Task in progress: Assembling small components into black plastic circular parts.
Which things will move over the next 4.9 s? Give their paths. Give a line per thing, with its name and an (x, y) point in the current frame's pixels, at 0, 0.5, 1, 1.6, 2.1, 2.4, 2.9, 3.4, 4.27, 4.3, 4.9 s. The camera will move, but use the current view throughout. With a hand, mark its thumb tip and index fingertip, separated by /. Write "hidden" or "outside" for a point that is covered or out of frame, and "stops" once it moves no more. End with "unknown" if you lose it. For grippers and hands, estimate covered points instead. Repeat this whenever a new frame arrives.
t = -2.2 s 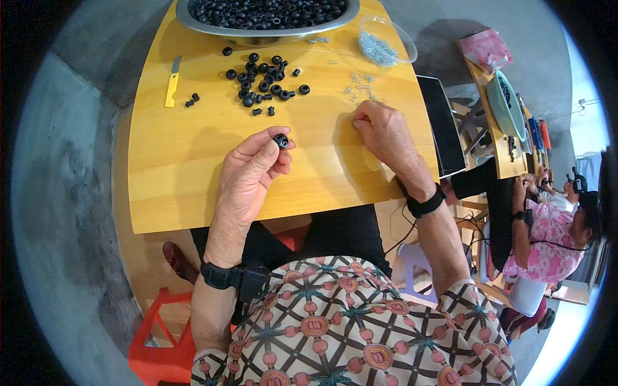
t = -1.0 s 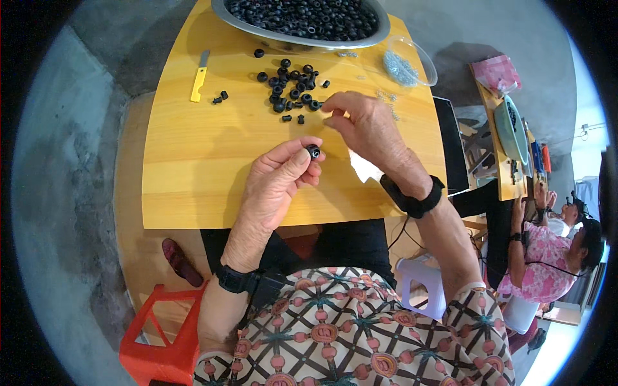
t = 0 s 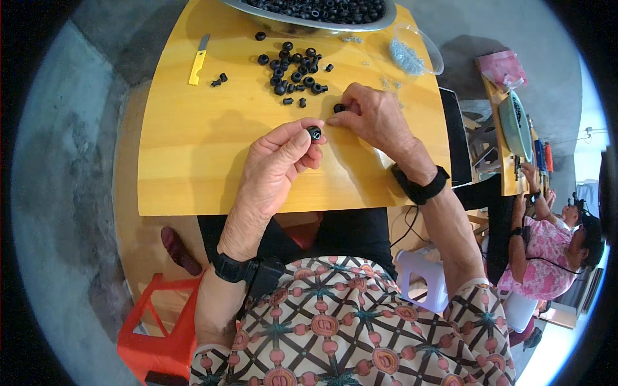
black plastic ring body: (314, 133) (315, 133) (315, 134) (317, 147) (337, 169) (342, 174) (348, 179) (345, 202) (338, 248) (338, 248) (338, 270)
small black plastic plunger: (302, 102) (302, 102) (306, 101) (352, 158) (359, 181) (359, 183) (359, 186) (353, 210) (342, 255) (342, 255) (343, 275)
left hand: (302, 135)/(316, 122) (303, 135)/(318, 124) (302, 135)/(318, 123) (306, 147)/(320, 136) (326, 174)/(336, 155) (333, 180)/(342, 161) (346, 189)/(350, 166) (335, 201)/(341, 188) (333, 250)/(333, 222) (334, 250)/(333, 222) (334, 272)/(335, 277)
right hand: (337, 117)/(349, 106) (343, 115)/(342, 96) (311, 109)/(310, 98) (357, 158)/(352, 146) (360, 187)/(362, 175) (358, 191)/(365, 178) (359, 193)/(364, 183) (352, 211)/(359, 194) (340, 266)/(338, 242) (339, 266)/(339, 242) (345, 284)/(341, 264)

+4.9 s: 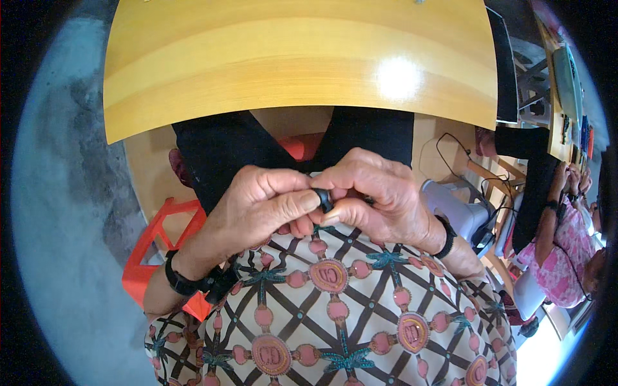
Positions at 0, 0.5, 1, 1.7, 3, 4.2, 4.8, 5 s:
black plastic ring body: (323, 199) (327, 210) (328, 197) (334, 194) (337, 155) (337, 188) (320, 123) (314, 99)
small black plastic plunger: (327, 207) hidden hidden hidden (349, 159) hidden hidden hidden
left hand: (317, 201)/(322, 207) (322, 206)/(321, 221) (322, 194)/(322, 215) (330, 190)/(329, 213) (327, 167)/(335, 143) (330, 184)/(327, 203) (335, 204)/(336, 213) (336, 203)/(340, 208)
right hand: (327, 222)/(325, 191) (323, 230)/(323, 201) (324, 213)/(325, 194) (329, 212)/(327, 184) (363, 158)/(342, 149) (339, 205)/(329, 170) (340, 217)/(332, 186) (349, 215)/(334, 181)

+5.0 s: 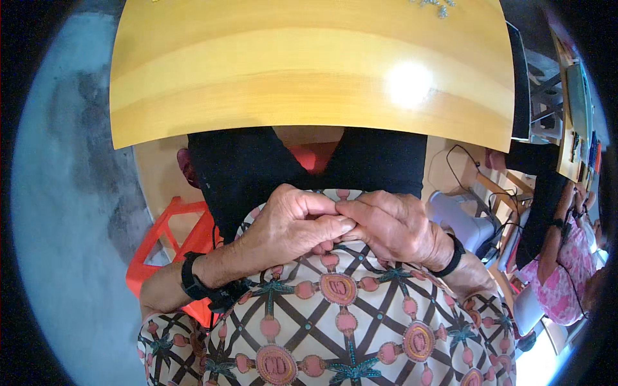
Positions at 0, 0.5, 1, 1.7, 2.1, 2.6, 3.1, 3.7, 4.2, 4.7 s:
black plastic ring body: (331, 117) (316, 57) (335, 62) (333, 64) (333, 65) (340, 95) (347, 133) (373, 127) hidden hidden
left hand: (347, 220)/(351, 225) (315, 73)/(311, 61) (322, 80)/(323, 57) (321, 92)/(333, 58) (323, 79)/(327, 55) (325, 90)/(335, 109) (331, 124)/(341, 142) (360, 113)/(355, 146) (245, 20)/(246, 13) (248, 24)/(245, 11)
right hand: (359, 231)/(347, 199) (346, 88)/(344, 49) (339, 68)/(350, 59) (351, 84)/(352, 65) (346, 69)/(346, 52) (344, 116)/(340, 79) (345, 148)/(347, 111) (368, 147)/(373, 106) (520, 90)/(517, 79) (496, 69)/(495, 63)

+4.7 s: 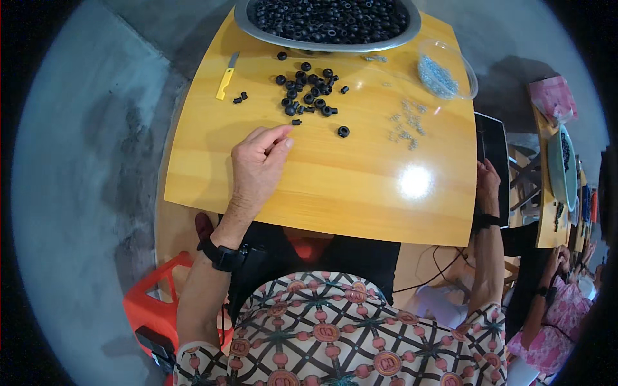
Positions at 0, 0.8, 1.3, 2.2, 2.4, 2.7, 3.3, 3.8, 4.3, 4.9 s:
black plastic ring body: (343, 131) (346, 131) (327, 147) (312, 156) (315, 177) (307, 192) (309, 205) (296, 200) (275, 179) (266, 180)
small black plastic plunger: (295, 123) (295, 123) (295, 123) (295, 123) (295, 123) (295, 123) (295, 123) (295, 123) (295, 123) (317, 132)
small metal spring: hidden hidden hidden (360, 173) (344, 186) (323, 198) hidden hidden hidden hidden
left hand: (288, 141)/(287, 130) (346, 138)/(343, 124) (330, 153)/(330, 140) (311, 156)/(319, 143) (308, 174)/(319, 162) (300, 188)/(314, 178) (304, 203)/(320, 193) (292, 199)/(313, 184) (271, 179)/(291, 165) (264, 179)/(283, 166)
right hand: (482, 165)/(482, 158) (374, 200)/(371, 186) (410, 168)/(411, 156) (365, 179)/(368, 178) (346, 192)/(349, 190) (328, 203)/(332, 194) (321, 209)/(327, 201) (306, 201)/(311, 190) (322, 139)/(324, 126) (327, 133)/(327, 127)

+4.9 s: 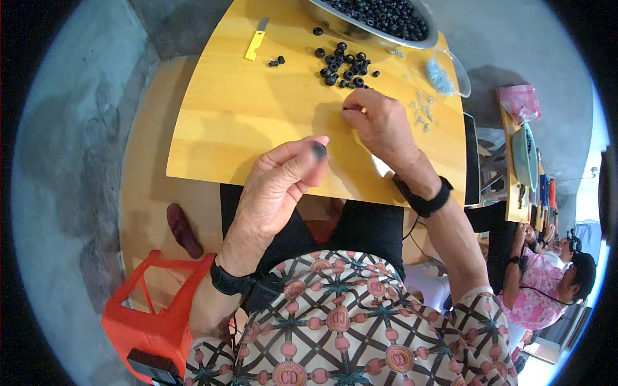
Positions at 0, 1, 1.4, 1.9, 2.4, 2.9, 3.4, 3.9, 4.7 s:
black plastic ring body: (318, 152) (352, 166) (359, 169) (360, 179) (351, 189) (356, 184) (363, 172) (371, 180) (373, 179)
small black plastic plunger: (346, 110) (373, 180) (373, 181) (369, 186) (361, 197) (364, 191) (371, 182) (379, 188) (379, 188)
left hand: (304, 153)/(319, 140) (345, 167)/(350, 153) (354, 174)/(358, 158) (357, 183)/(358, 166) (349, 186)/(344, 165) (353, 185)/(352, 163) (364, 172)/(360, 152) (368, 179)/(365, 160) (372, 176)/(369, 156)
right hand: (351, 113)/(350, 107) (375, 184)/(374, 173) (373, 187)/(374, 176) (369, 193)/(372, 179) (359, 204)/(353, 176) (359, 198)/(358, 173) (365, 190)/(363, 162) (375, 194)/(370, 169) (377, 195)/(372, 168)

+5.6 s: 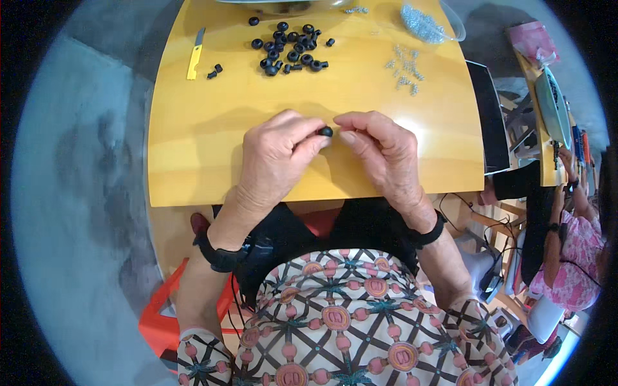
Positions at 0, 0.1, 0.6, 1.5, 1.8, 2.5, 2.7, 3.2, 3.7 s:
black plastic ring body: (325, 131) (327, 135) (325, 143) (322, 148) (320, 157) (329, 185) (328, 184) (334, 172) (427, 137)
small black plastic plunger: hidden hidden hidden hidden hidden (333, 192) (332, 192) (337, 180) hidden
left hand: (322, 141)/(321, 128) (322, 142)/(319, 129) (318, 150)/(318, 136) (316, 159)/(313, 145) (318, 159)/(317, 162) (322, 175)/(320, 189) (322, 176)/(320, 189) (323, 164)/(324, 181) (273, 115)/(274, 110)
right hand: (341, 140)/(341, 126) (340, 139)/(343, 127) (329, 147)/(336, 140) (328, 151)/(335, 145) (317, 178)/(316, 142) (329, 203)/(324, 169) (327, 200)/(327, 171) (332, 188)/(335, 160) (428, 152)/(427, 126)

